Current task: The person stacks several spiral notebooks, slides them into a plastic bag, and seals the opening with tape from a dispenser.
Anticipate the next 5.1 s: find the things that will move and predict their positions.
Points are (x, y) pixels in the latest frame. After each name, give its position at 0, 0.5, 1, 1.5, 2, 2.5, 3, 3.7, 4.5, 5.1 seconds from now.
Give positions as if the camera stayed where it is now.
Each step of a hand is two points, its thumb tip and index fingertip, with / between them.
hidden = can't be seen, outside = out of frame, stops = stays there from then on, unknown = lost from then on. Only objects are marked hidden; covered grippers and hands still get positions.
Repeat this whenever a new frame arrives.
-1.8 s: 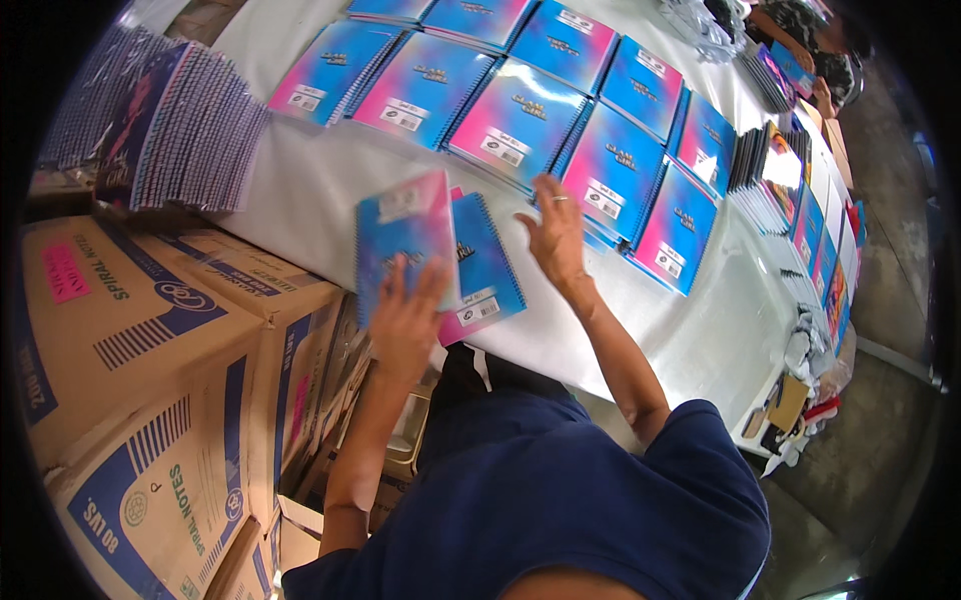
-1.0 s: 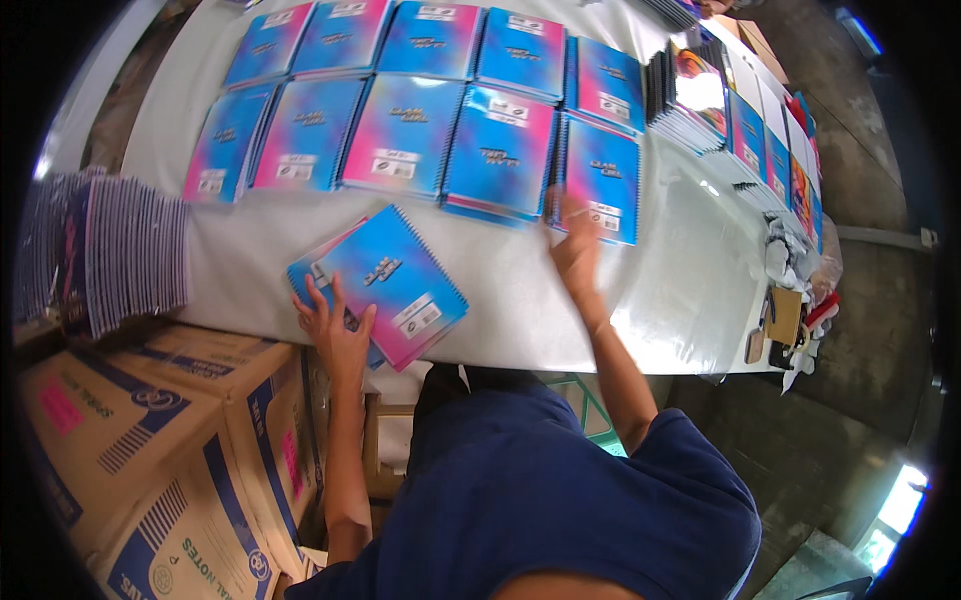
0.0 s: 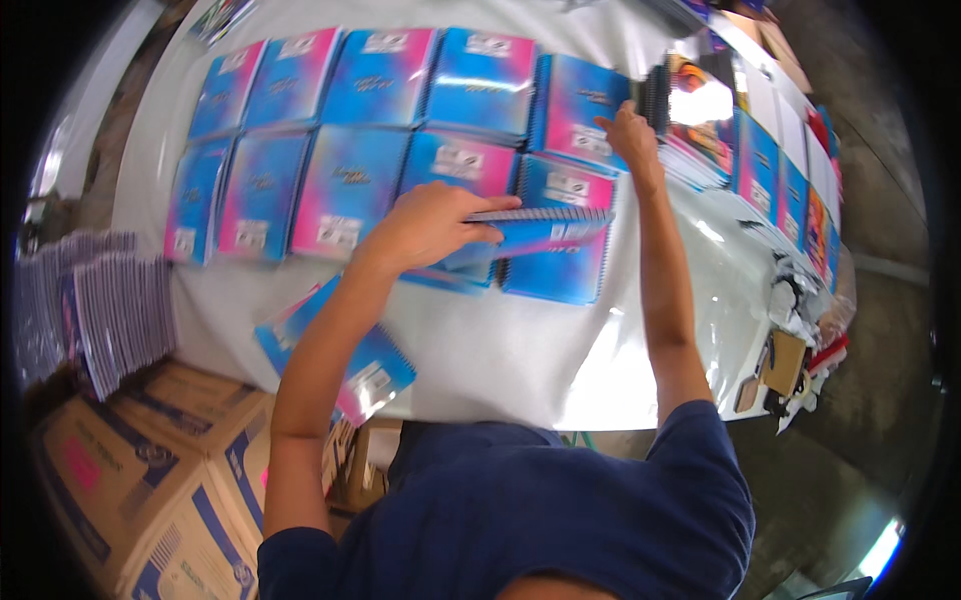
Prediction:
stack of blue and pink spiral notebooks: (348, 360) (333, 357) (339, 358) (339, 358) (339, 358) (339, 358) (339, 358) (339, 358) (331, 358) (353, 337)
blue and pink spiral notebook: (526, 237) (331, 356) hidden hidden hidden hidden hidden hidden hidden hidden
blue and pink spiral notebook: (586, 111) (552, 112) (339, 354) (339, 354) (339, 354) (339, 354) hidden hidden hidden hidden
blue and pink spiral notebook: (380, 78) (380, 78) (380, 78) (382, 67) (377, 71) (310, 367) (289, 377) (289, 377) hidden hidden
blue and pink spiral notebook: (482, 84) (482, 84) (482, 84) (491, 82) (481, 81) (454, 90) (334, 358) (334, 358) (334, 358) hidden
blue and pink spiral notebook: (225, 91) (225, 91) (225, 91) (225, 91) (225, 91) (225, 91) (225, 91) (231, 95) (308, 357) (299, 364)
blue and pink spiral notebook: (291, 79) (291, 79) (291, 79) (291, 79) (291, 79) (291, 79) (291, 79) (293, 78) (284, 218) (351, 334)
left hand: (485, 243)/(500, 209) (312, 385)/(287, 364) (307, 311)/(280, 286) (452, 102)/(415, 66) (375, 82)/(360, 31) (346, 390)/(322, 346) (235, 215)/(216, 190) (203, 111)/(202, 103) (307, 410)/(273, 399) (269, 364)/(278, 323)
right hand: (596, 120)/(626, 114) (599, 108)/(617, 99) (469, 182)/(466, 160) (491, 116)/(434, 87) (493, 112)/(435, 79) (486, 45)/(464, 25) (359, 259)/(353, 245) (299, 113)/(253, 124) (289, 144)/(296, 115) (367, 323)/(385, 309)

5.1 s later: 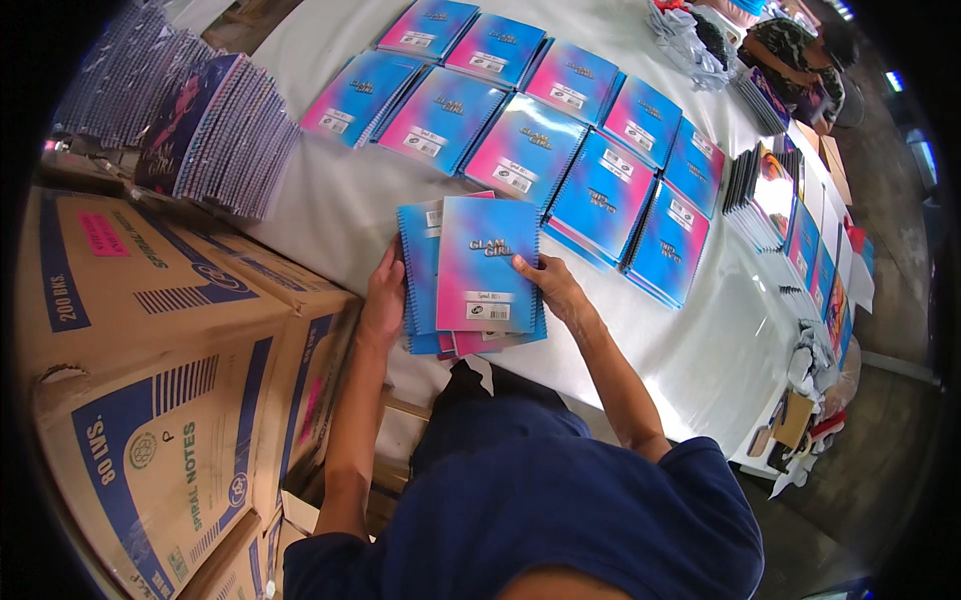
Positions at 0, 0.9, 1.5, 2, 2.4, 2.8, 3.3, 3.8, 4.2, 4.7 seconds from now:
stack of blue and pink spiral notebooks: (471, 276) (569, 297) (570, 310) (584, 292) (582, 315) (585, 303) (734, 360) stops
clear plastic wrapping sheet: (728, 337) (728, 337) (728, 337) (728, 337) (728, 337) (728, 337) (728, 337) (728, 337) (728, 337) (735, 381)
left hand: (399, 258)/(407, 233) (537, 335)/(543, 261) (550, 338)/(550, 260) (580, 324)/(555, 230) (538, 312)/(546, 261) (542, 308)/(549, 285) (743, 345)/(737, 334) (736, 337)/(728, 325) (726, 333)/(725, 320) (729, 342)/(722, 327)
right hand: (511, 257)/(512, 261) (586, 337)/(622, 269) (595, 348)/(627, 276) (581, 337)/(601, 290) (602, 334)/(622, 298) (608, 352)/(643, 310) (748, 382)/(738, 377) (744, 373)/(732, 370) (743, 389)/(745, 398) (735, 429)/(740, 436)

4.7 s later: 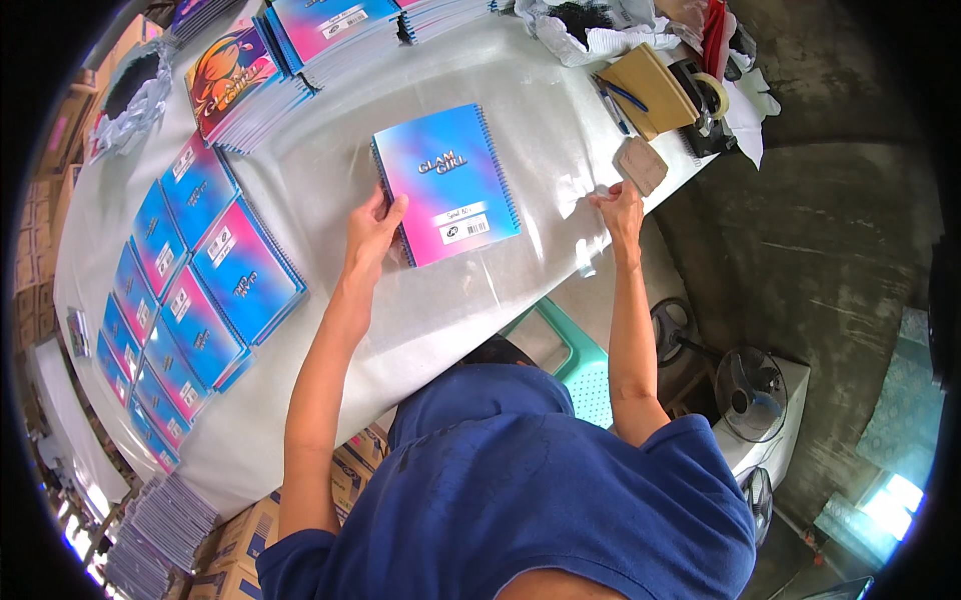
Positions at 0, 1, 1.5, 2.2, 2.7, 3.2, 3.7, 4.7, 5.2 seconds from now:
clear plastic wrapping sheet: (466, 210) (471, 206) (470, 189) (449, 184) (443, 193) (441, 186) (441, 188) (425, 185) (426, 195)
left hand: (404, 196)/(395, 183) (388, 211)/(373, 192) (384, 197)/(361, 180) (442, 198)/(390, 149) (432, 196)/(362, 169) (427, 195)/(365, 172) (412, 203)/(362, 181) (436, 256)/(389, 222) (364, 217)/(337, 162)
right hand: (595, 192)/(614, 187) (588, 184)/(607, 182) (579, 195)/(574, 187) (488, 112)/(478, 103) (418, 120)/(431, 110) (406, 102)/(417, 86) (470, 217)/(456, 200) (422, 241)/(430, 234) (438, 232)/(451, 227)

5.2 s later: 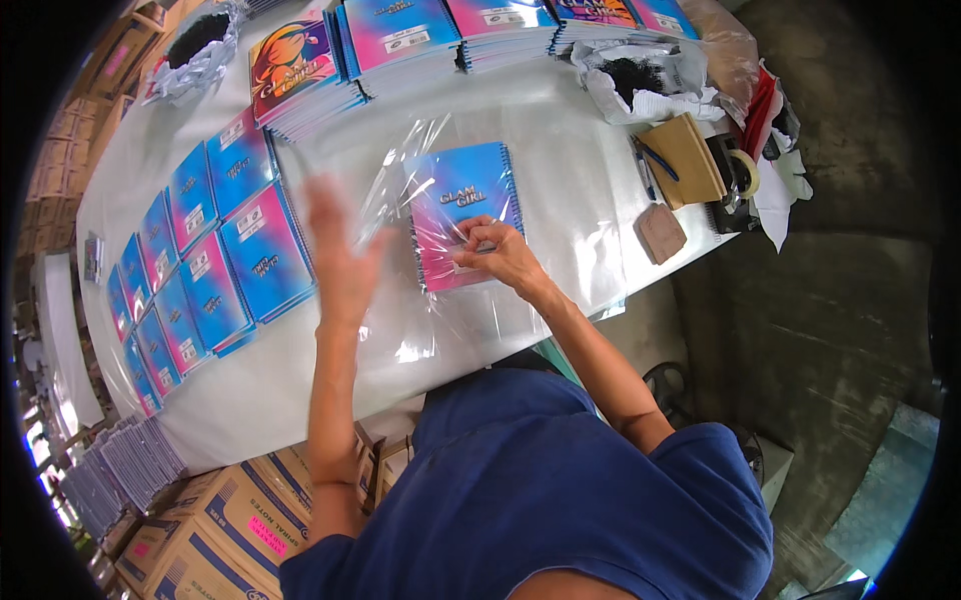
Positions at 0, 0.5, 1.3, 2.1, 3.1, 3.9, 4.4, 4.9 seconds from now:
stack of blue and pink spiral notebooks: (466, 214) (466, 214) (465, 221) (465, 221) (471, 224) stops
clear plastic wrapping sheet: (451, 225) (456, 222) (463, 226) (469, 227) (471, 229) (466, 214) (471, 242) (473, 248)
piece of clear tape: hidden hidden hidden (741, 214) (470, 204) hidden hidden hidden
left hand: (389, 234)/(374, 179) (417, 220)/(463, 187) (459, 203)/(485, 194) (447, 191)/(508, 137) (459, 195)/(514, 132) (427, 227)/(412, 184) (409, 284)/(353, 160) (366, 210)/(377, 145)
right hand: (454, 262)/(468, 259) (460, 262)/(474, 265) (501, 255)/(468, 241) (748, 215)/(744, 215) (470, 220)/(481, 209) (499, 228)/(524, 176) (548, 289)/(545, 192) (578, 230)/(581, 233)

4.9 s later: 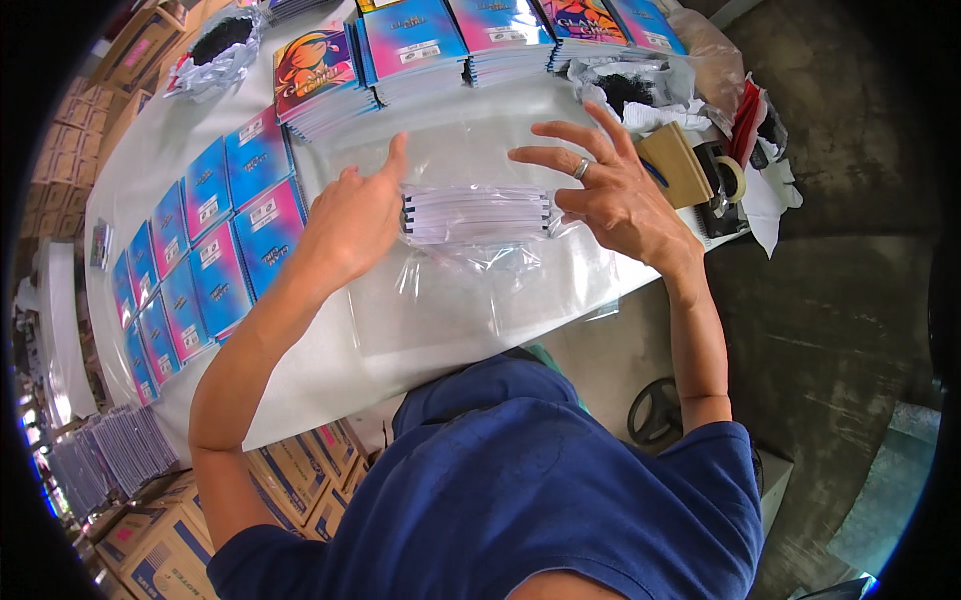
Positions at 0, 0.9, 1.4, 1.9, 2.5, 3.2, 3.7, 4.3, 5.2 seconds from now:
clear plastic wrapping sheet: (476, 228) (472, 230) (481, 221) (477, 213) (476, 209) (476, 202) (479, 216) (487, 225) (485, 222)
left hand: (381, 193)/(394, 138) (426, 259)/(443, 208) (450, 258)/(445, 201) (451, 249)/(445, 206) (442, 222)/(452, 196) (449, 202)/(465, 193) (424, 251)/(481, 204) (435, 254)/(480, 205) (415, 253)/(451, 171)
right hand: (570, 213)/(572, 214) (550, 210)/(553, 129) (530, 262)/(527, 217) (485, 244)/(504, 226) (503, 222)/(514, 209) (506, 204)/(498, 183) (536, 216)/(509, 199) (483, 254)/(475, 265) (747, 221)/(739, 219)

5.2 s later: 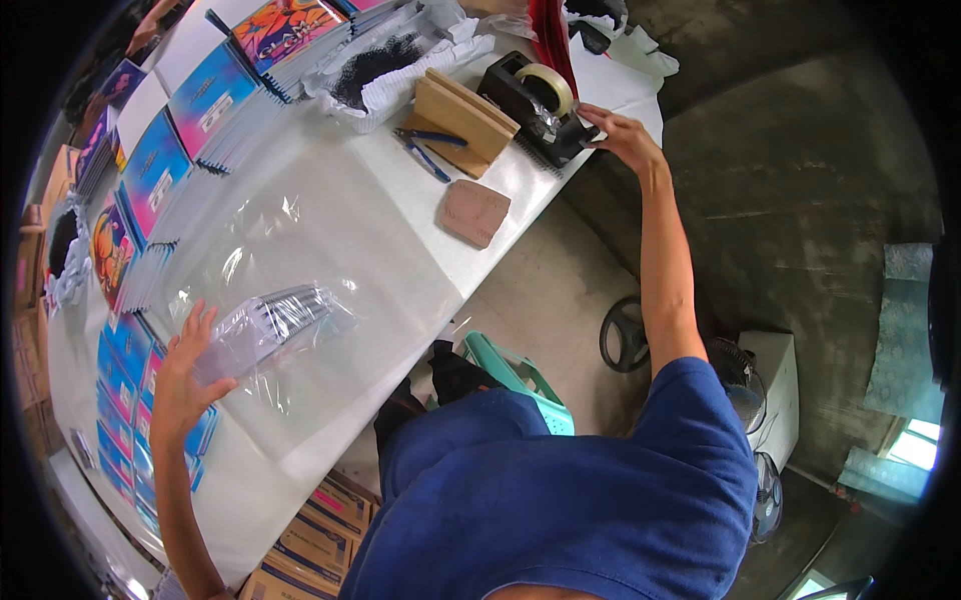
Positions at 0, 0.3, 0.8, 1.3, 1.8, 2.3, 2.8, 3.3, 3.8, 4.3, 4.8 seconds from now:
stack of blue and pink spiral notebooks: (258, 330) (256, 331) (257, 322) (276, 308) (235, 346) (190, 411) (212, 378) (227, 367) (229, 366) (228, 369) (222, 371)
clear plastic wrapping sheet: (264, 330) (259, 334) (259, 330) (276, 311) (237, 351) (191, 412) (208, 391) (236, 359) (239, 363) (231, 356) (219, 351)
piece of clear tape: (575, 123) (592, 159) (276, 340) hidden hidden hidden hidden hidden hidden hidden hidden
left hand: (229, 392)/(210, 309) (233, 381)/(207, 296) (249, 367)/(224, 287) (155, 363)/(118, 344) (243, 423)/(187, 346) (172, 437)/(165, 339) (241, 401)/(203, 360) (249, 404)/(230, 364) (258, 394)/(225, 362) (252, 391)/(226, 361) (221, 367)/(197, 328)
right hand: (603, 126)/(594, 127) (579, 166)/(585, 170) (272, 347)/(295, 358) (266, 365)/(245, 353) (293, 345)/(241, 279) (238, 424)/(159, 352) (215, 404)/(200, 391) (174, 291)/(149, 299) (303, 375)/(260, 331) (284, 371)/(262, 347) (255, 342)/(253, 306)

